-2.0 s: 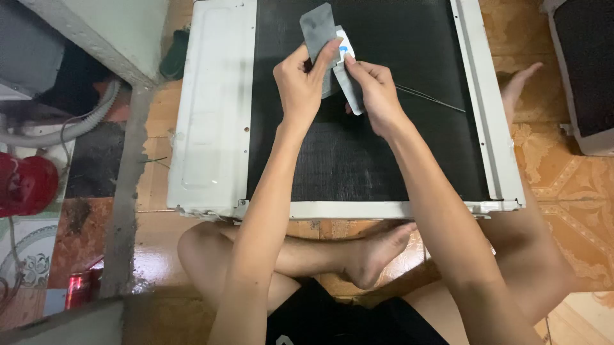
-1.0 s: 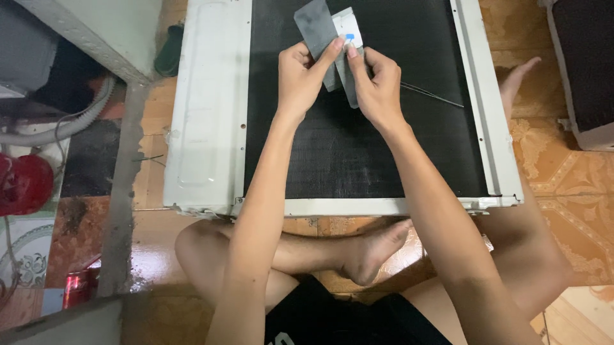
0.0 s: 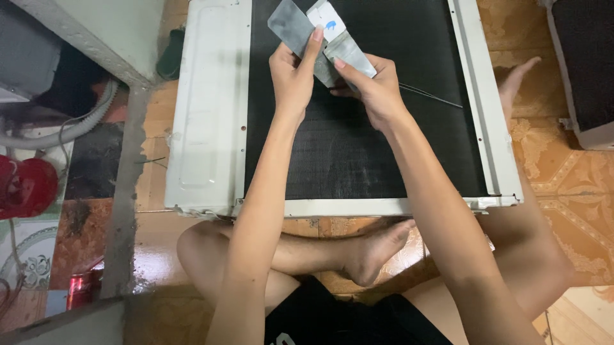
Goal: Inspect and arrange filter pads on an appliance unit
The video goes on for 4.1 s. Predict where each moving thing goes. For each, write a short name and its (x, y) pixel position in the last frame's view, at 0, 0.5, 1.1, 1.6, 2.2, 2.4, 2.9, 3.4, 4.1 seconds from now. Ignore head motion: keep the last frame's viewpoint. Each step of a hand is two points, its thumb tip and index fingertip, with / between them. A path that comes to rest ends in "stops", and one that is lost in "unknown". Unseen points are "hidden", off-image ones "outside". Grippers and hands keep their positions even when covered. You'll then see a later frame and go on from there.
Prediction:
plain grey filter pad: (304, 42) (305, 43) (323, 51) (315, 63) (307, 50) (305, 49) (307, 53) stops
grey filter pad with white-blue label: (341, 43) (343, 43) (353, 69) (348, 70) (345, 49) (342, 50) (341, 55) stops
left hand: (318, 37)/(324, 44) (321, 39)/(325, 43) (341, 57)/(337, 61) (330, 50)/(325, 34) (323, 38)/(311, 15) (323, 39)/(314, 34) (325, 40)/(309, 23) (319, 39)/(308, 24) (315, 39)/(303, 21)
right hand: (339, 64)/(335, 67) (342, 64)/(338, 65) (340, 75)/(338, 72) (333, 82)/(335, 74) (348, 61)/(337, 69) (356, 54)/(340, 67) (353, 56)/(340, 69) (346, 63)/(338, 52) (338, 71)/(334, 55)

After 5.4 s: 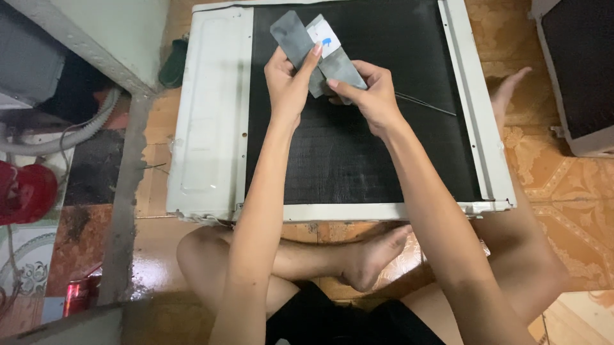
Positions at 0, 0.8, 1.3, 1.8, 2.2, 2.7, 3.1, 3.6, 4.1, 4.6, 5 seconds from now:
plain grey filter pad: (301, 53) (308, 51) (317, 50) (316, 51) (315, 53) (350, 67) (372, 47) (371, 44) (365, 46) (360, 51) (365, 53)
grey filter pad with white-blue label: (336, 58) (335, 73) (341, 75) (345, 73) (339, 70) (358, 99) (369, 85) (363, 79) (353, 80) (353, 91) (362, 88)
left hand: (318, 50)/(315, 44) (322, 53)/(325, 47) (324, 55)/(327, 37) (327, 57)/(338, 60) (327, 57)/(332, 58) (353, 83)/(354, 77) (363, 98)/(346, 62) (351, 78)/(340, 45) (345, 73)/(334, 39) (335, 64)/(334, 42) (344, 72)/(338, 56)
right hand: (331, 85)/(332, 73) (330, 81)/(325, 86) (350, 64)/(333, 83) (349, 63)/(346, 96) (353, 58)/(343, 73) (355, 61)/(353, 71) (387, 43)/(375, 44) (387, 46)/(373, 47) (381, 48)/(369, 50) (378, 53)/(368, 58) (384, 52)/(375, 53)

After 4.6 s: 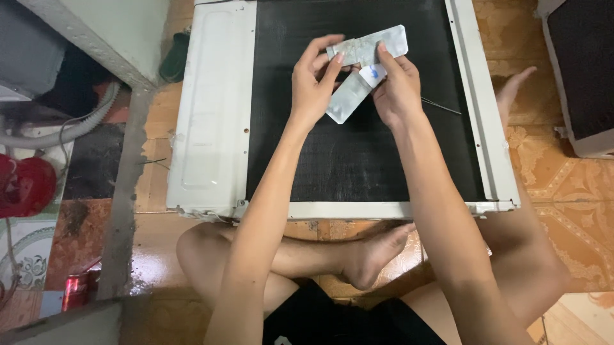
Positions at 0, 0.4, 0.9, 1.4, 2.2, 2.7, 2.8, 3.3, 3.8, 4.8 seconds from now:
plain grey filter pad: (367, 46) (373, 48) (380, 45) (384, 38) (392, 45) (395, 53) (393, 51) (391, 47) (386, 49) (379, 58)
grey filter pad with white-blue label: (360, 87) (368, 84) (376, 91) (377, 81) (381, 88) (383, 94) (384, 91) (387, 83) (386, 86) (380, 92)
left hand: (342, 58)/(341, 37) (351, 67)/(345, 51) (360, 75)/(352, 59) (362, 70)/(354, 52) (365, 81)/(365, 54) (368, 87)/(369, 62) (365, 88)/(363, 63) (372, 80)/(370, 67) (366, 88)/(371, 69) (372, 92)/(369, 86)
right hand: (386, 48)/(375, 53) (392, 47)/(383, 48) (402, 41)/(385, 45) (407, 43)/(396, 34) (409, 61)/(401, 53) (422, 59)/(407, 47) (431, 44)/(409, 40) (398, 40)/(410, 27) (394, 40)/(395, 33) (383, 44)/(388, 38)

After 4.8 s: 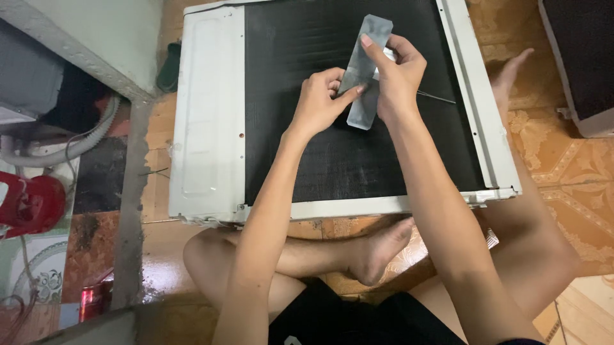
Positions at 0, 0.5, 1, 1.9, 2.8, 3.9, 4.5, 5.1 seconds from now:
plain grey filter pad: (365, 58) (342, 36) (346, 45) (353, 41) (352, 42) (371, 36) (375, 42) (387, 42)
grey filter pad with white-blue label: (368, 91) (360, 67) (364, 69) (367, 69) (367, 70) (378, 69) (380, 77) (386, 76)
left hand: (360, 92)/(357, 86) (349, 74)/(344, 74) (346, 83)/(346, 70) (354, 80)/(351, 77) (354, 80)/(347, 69) (363, 81)/(350, 49) (366, 87)/(357, 61) (355, 76)/(348, 54)
right hand: (367, 43)/(372, 37) (358, 48)/(359, 43) (351, 50)/(352, 47) (361, 43)/(358, 48) (361, 42)/(354, 43) (379, 38)/(369, 38) (377, 36)/(360, 27) (392, 32)/(374, 22)

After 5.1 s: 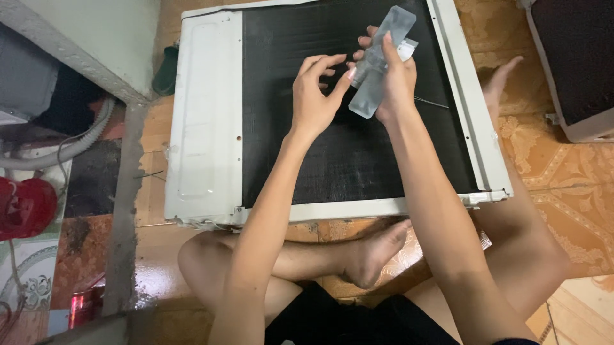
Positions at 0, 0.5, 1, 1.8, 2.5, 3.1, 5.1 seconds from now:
plain grey filter pad: (383, 47) (379, 46) (376, 45) (376, 47) (372, 49) (369, 44) (285, 88)
left hand: (352, 79)/(345, 58) (353, 78)/(343, 60) (351, 74)/(342, 57) (345, 67)/(340, 55) (344, 66)/(341, 56) (358, 82)/(346, 62) (253, 68)/(273, 63)
right hand: (387, 37)/(371, 27) (377, 39)/(365, 39) (376, 37)/(360, 38) (369, 44)/(360, 28) (370, 45)/(361, 30) (367, 44)/(357, 25) (384, 59)/(380, 70)

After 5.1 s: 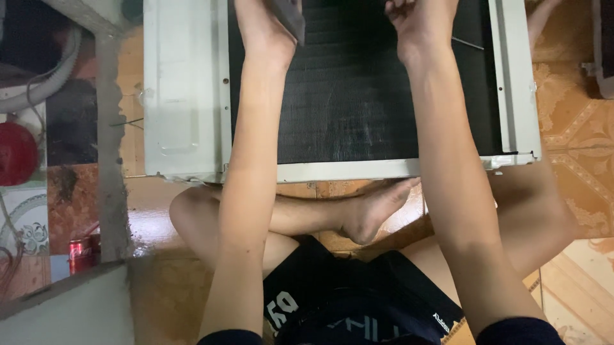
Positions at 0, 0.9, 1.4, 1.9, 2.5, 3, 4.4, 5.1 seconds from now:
plain grey filter pad: (288, 15) (297, 12) (297, 12) (294, 16) (296, 23) (312, 34) stops
grey filter pad with white-blue label: hidden (400, 20) (403, 17) (400, 19) (397, 22) (389, 26) (383, 31) (381, 30)
left hand: outside outside/(317, 4) outside outside outside/(275, 8) outside/(294, 14) stops

